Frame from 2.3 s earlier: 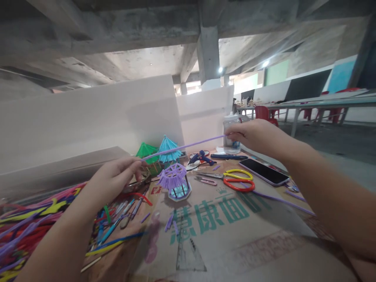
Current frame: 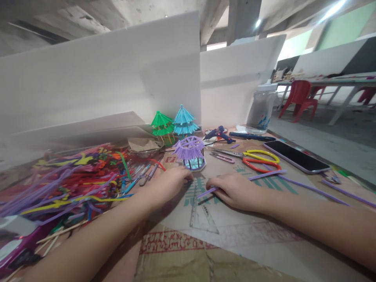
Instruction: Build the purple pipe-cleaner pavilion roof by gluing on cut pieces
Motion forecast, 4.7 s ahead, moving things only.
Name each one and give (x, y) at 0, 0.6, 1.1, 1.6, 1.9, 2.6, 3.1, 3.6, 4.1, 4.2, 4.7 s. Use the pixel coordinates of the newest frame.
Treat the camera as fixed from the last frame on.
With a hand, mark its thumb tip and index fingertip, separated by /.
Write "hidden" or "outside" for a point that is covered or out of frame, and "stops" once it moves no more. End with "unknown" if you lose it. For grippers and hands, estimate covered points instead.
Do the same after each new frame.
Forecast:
long purple pipe cleaner: (253, 178) (248, 177) (246, 176) (251, 173) (258, 172) (217, 166) (213, 166) (239, 173) (239, 173) (224, 168) (223, 161)
clear triangular ruler: (203, 216) (203, 216) (205, 215) (219, 208) (218, 203) (217, 192) hidden hidden hidden hidden hidden
left hand: (186, 179)/(192, 182) (192, 177)/(192, 178) (187, 187)/(190, 184) (190, 190)/(192, 185) (199, 180)/(199, 179) (204, 193)/(210, 179) (192, 176)/(195, 177) (190, 173)/(195, 174) stops
right hand: (213, 189)/(208, 191) (214, 192)/(198, 187) (215, 196)/(202, 195) (219, 187)/(216, 192) (214, 173)/(207, 161) (222, 185)/(214, 181) (218, 186)/(210, 184) (188, 210)/(174, 231) (223, 171)/(223, 169) (230, 169)/(227, 163) (231, 166)/(228, 166)

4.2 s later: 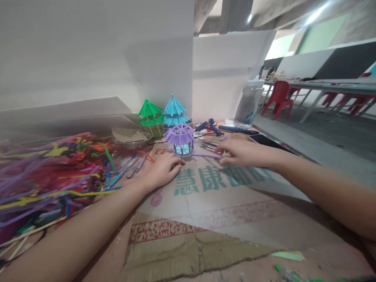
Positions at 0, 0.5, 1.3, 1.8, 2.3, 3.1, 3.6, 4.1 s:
long purple pipe cleaner: (214, 157) (213, 151) (201, 165) (203, 166) (201, 166) (201, 159) (198, 160) (200, 162)
left hand: (180, 165)/(184, 165) (179, 165)/(183, 165) (190, 175)/(197, 174) (198, 191)/(194, 172) (186, 171)/(186, 161) (191, 167)/(186, 166) (188, 181)/(192, 185) (192, 183)/(189, 172)
right hand: (218, 159)/(215, 154) (219, 157)/(217, 156) (200, 179)/(200, 169) (200, 175)/(200, 169) (201, 172)/(200, 168) (204, 160)/(202, 161) (203, 162)/(201, 163) (205, 162)/(201, 165)

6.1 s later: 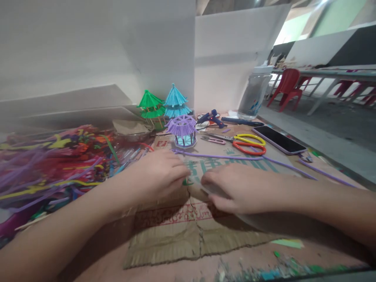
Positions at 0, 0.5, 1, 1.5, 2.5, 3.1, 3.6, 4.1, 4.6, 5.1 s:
long purple pipe cleaner: (220, 157) (220, 157) (220, 157) (220, 157) (220, 157) (205, 151) (195, 157) (202, 151) stops
translucent plastic sheet: (235, 215) (234, 174) (235, 173) (235, 178) (229, 193) stops
right hand: (208, 198)/(211, 193) (216, 161)/(216, 171) (217, 156)/(219, 160) (216, 163)/(217, 170) (209, 150)/(207, 147) (208, 150)/(206, 152) (203, 159)/(199, 159) (209, 150)/(204, 152) stops

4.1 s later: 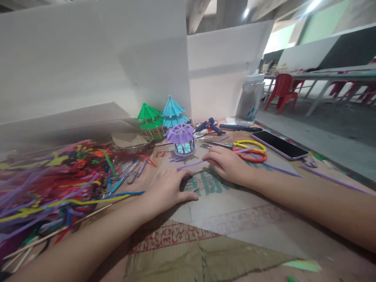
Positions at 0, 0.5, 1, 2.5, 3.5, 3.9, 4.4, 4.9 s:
left hand: (197, 197)/(192, 177) (197, 194)/(191, 176) (194, 185)/(184, 176) (188, 167)/(189, 168) (191, 165)/(190, 170) (194, 170)/(193, 167) stops
right hand: (209, 160)/(203, 162) (207, 161)/(203, 164) (207, 161)/(202, 163) (203, 171)/(202, 172) (201, 169)/(198, 170) stops

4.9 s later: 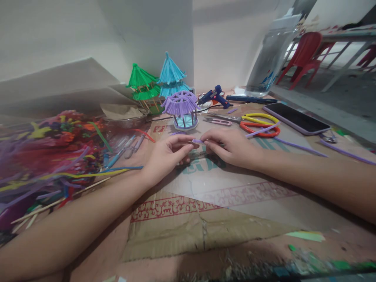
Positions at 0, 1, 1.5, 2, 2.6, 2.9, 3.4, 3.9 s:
long purple pipe cleaner: (200, 142) (200, 142) (199, 143) (199, 143) (199, 142) (201, 142) (200, 142) (257, 132)
right hand: (206, 143)/(199, 143) (205, 143)/(203, 148) (204, 144)/(201, 149) (204, 143)/(203, 149) (205, 143)/(196, 143) (206, 145)/(191, 142) stops

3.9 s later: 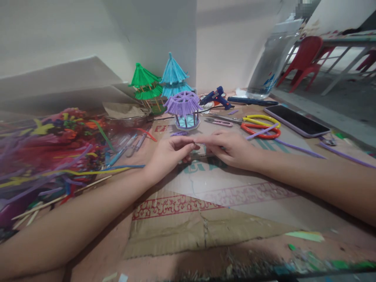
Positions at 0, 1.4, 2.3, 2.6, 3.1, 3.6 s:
long purple pipe cleaner: (258, 133) (202, 141) (198, 141) (198, 140) (201, 142) (201, 140)
left hand: (197, 146)/(198, 142) (197, 145)/(198, 136) (196, 145)/(191, 146) (197, 144)/(194, 143) (198, 143)/(195, 149) (197, 145)/(196, 147)
right hand: (209, 146)/(192, 142) (207, 142)/(195, 139) (208, 142)/(200, 142) (208, 142)/(198, 140) (205, 145)/(202, 146) (209, 141)/(209, 144)

